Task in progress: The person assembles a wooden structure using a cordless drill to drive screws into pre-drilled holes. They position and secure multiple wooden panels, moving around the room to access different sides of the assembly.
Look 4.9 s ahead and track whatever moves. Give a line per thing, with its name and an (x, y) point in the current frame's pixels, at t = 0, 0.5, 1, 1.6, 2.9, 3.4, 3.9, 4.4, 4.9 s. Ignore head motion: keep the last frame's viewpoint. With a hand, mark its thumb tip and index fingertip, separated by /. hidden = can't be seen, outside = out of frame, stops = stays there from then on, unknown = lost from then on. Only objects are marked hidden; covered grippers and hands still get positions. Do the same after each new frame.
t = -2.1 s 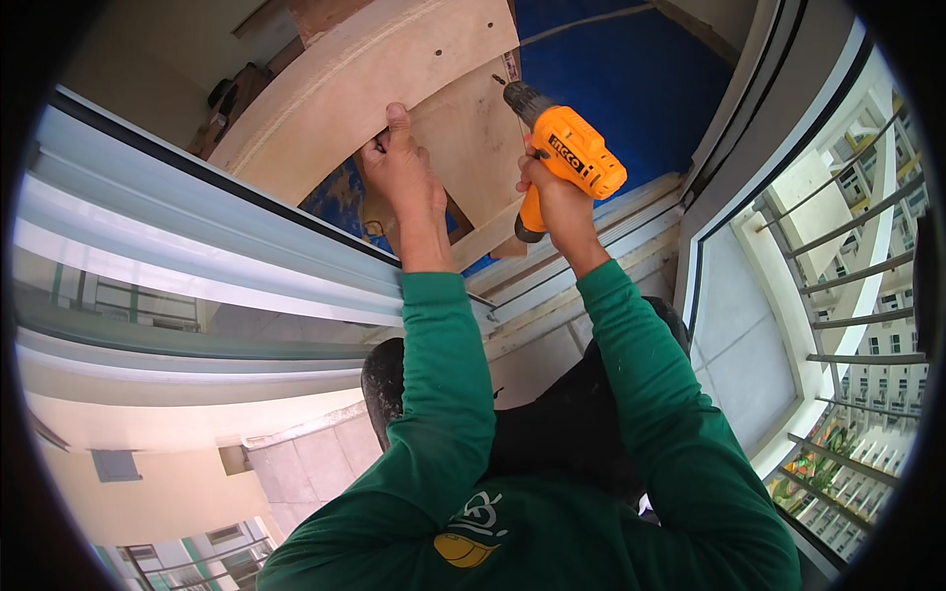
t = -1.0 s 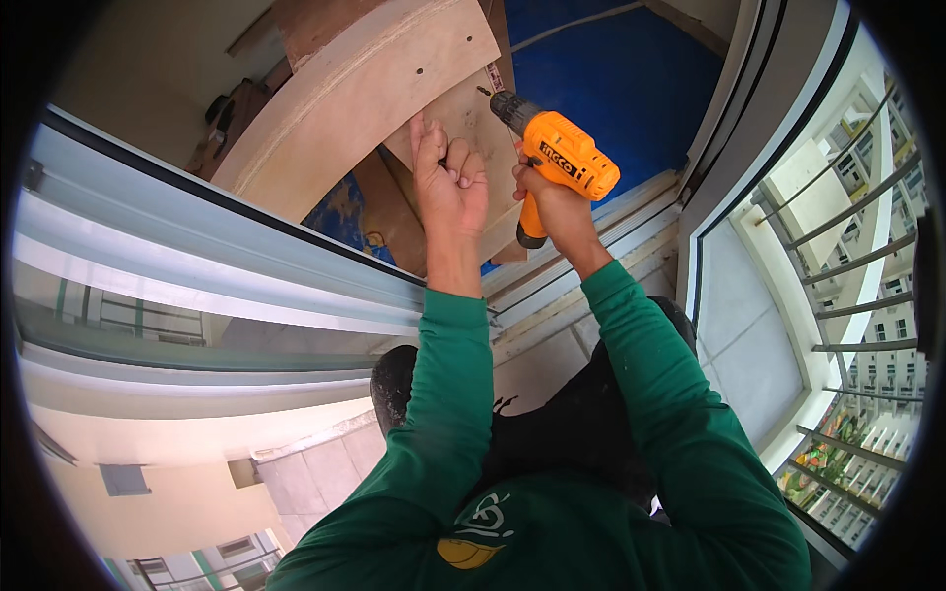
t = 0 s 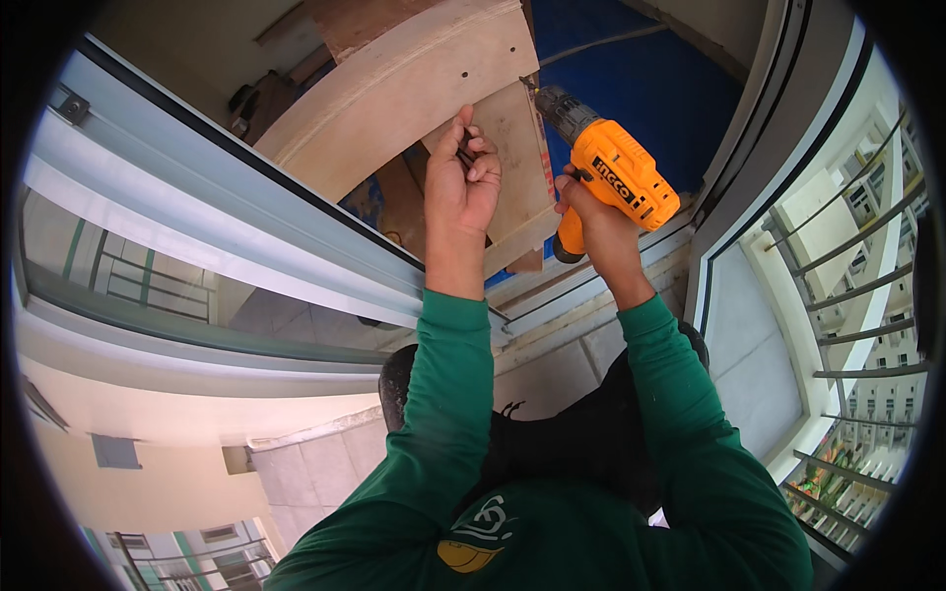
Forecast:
orange cordless drill: (612, 167) (600, 201) (590, 219) (594, 210) (557, 235) (555, 228) (584, 218) (582, 216) (579, 206)
left hand: (454, 118)/(470, 106) (432, 123)/(443, 119) (443, 135)/(452, 133) (444, 124)/(455, 123) (445, 130)/(463, 117) (441, 124)/(457, 118) (459, 117)/(473, 116) (455, 113)/(472, 112) (448, 110)/(466, 109)
right hand: (562, 180)/(565, 171) (552, 224)/(555, 209) (544, 244)/(546, 228) (547, 233)/(549, 216) (541, 272)/(546, 238) (535, 262)/(542, 225) (545, 247)/(550, 231) (540, 240)/(545, 226) (540, 238)/(544, 224)

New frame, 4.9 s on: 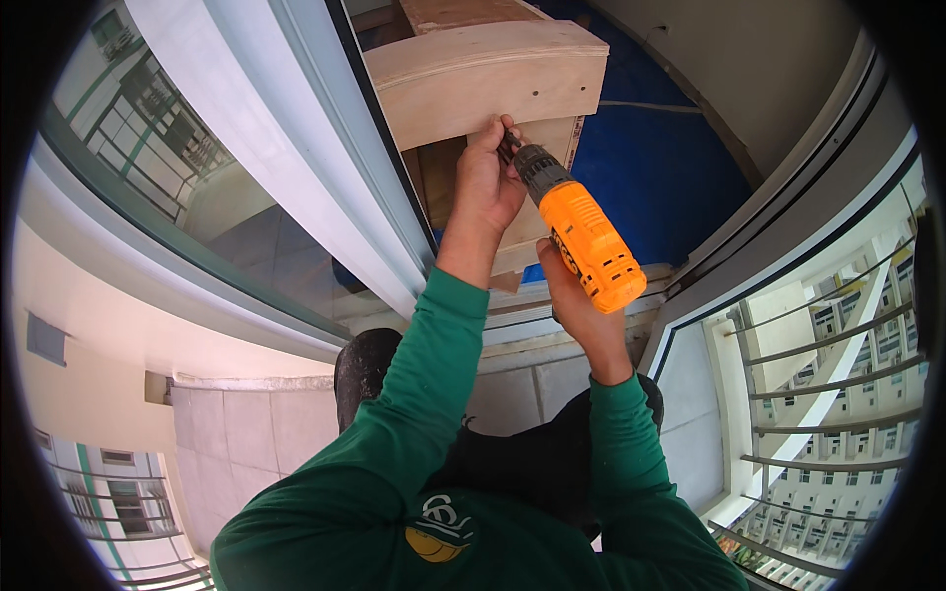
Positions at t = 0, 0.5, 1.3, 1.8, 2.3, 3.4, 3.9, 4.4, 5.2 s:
orange cordless drill: (582, 235) (580, 231) (637, 230) (625, 231) (624, 242) (596, 232) (618, 212) (614, 216) (607, 184)
handful of black screws: (506, 151) (506, 150) (502, 146) (445, 158) hidden hidden hidden hidden hidden
left hand: (492, 116)/(509, 121) (493, 114)/(509, 121) (489, 108)/(507, 121) (454, 129)/(453, 137) (472, 111)/(445, 98) (425, 112)/(422, 99) stops
right hand: (542, 251)/(547, 241) (542, 250)/(545, 236) (587, 236)/(593, 228) (576, 238)/(578, 232) (575, 249)/(578, 242) (545, 246)/(551, 232) (570, 212)/(572, 213) (561, 222)/(564, 216) (560, 181)/(563, 180)

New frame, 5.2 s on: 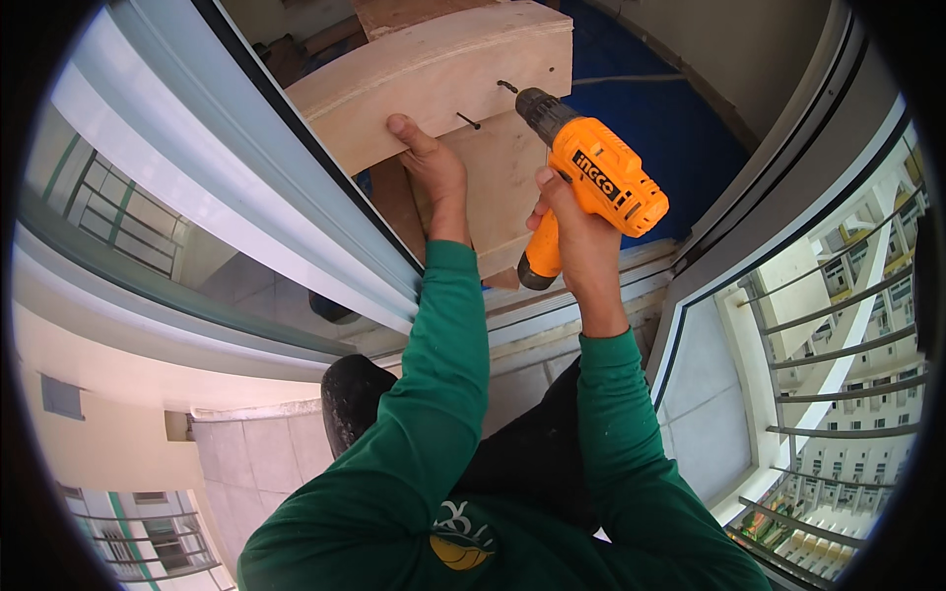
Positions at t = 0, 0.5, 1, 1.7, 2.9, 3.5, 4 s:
orange cordless drill: (594, 170) (589, 173) (612, 203) (599, 206) (570, 220) (620, 219) (609, 223)
left hand: (394, 118)/(388, 106) (389, 120)/(388, 103) (386, 119)/(389, 101) (386, 117)/(397, 103) (376, 121)/(395, 105) (408, 120)/(415, 124) (460, 112)/(494, 121)
right hand: (541, 173)/(545, 172) (533, 176)/(539, 175) (555, 225)/(558, 219) (539, 233)/(546, 219) (523, 246)/(526, 238) (561, 248)/(569, 223) (551, 249)/(557, 230)

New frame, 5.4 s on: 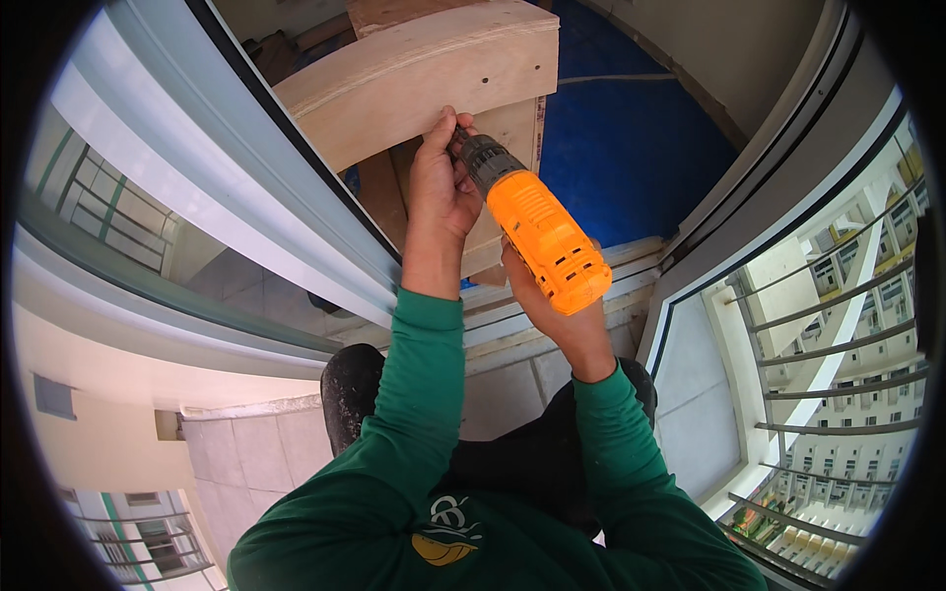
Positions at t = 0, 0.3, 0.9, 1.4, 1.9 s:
orange cordless drill: (537, 229) (529, 230) (532, 227) (528, 220) (518, 214)
single black screw: (454, 121) (449, 118) (446, 121) (436, 118) (433, 120)
left hand: (444, 108)/(467, 119) (411, 134)/(440, 148) (400, 113)/(427, 133) (389, 112)/(428, 122) (384, 118)/(433, 122)
right hand: (504, 257)/(513, 231) (502, 256)/(514, 226) (506, 251)/(521, 223) (497, 249)/(513, 219) (488, 239)/(508, 209)

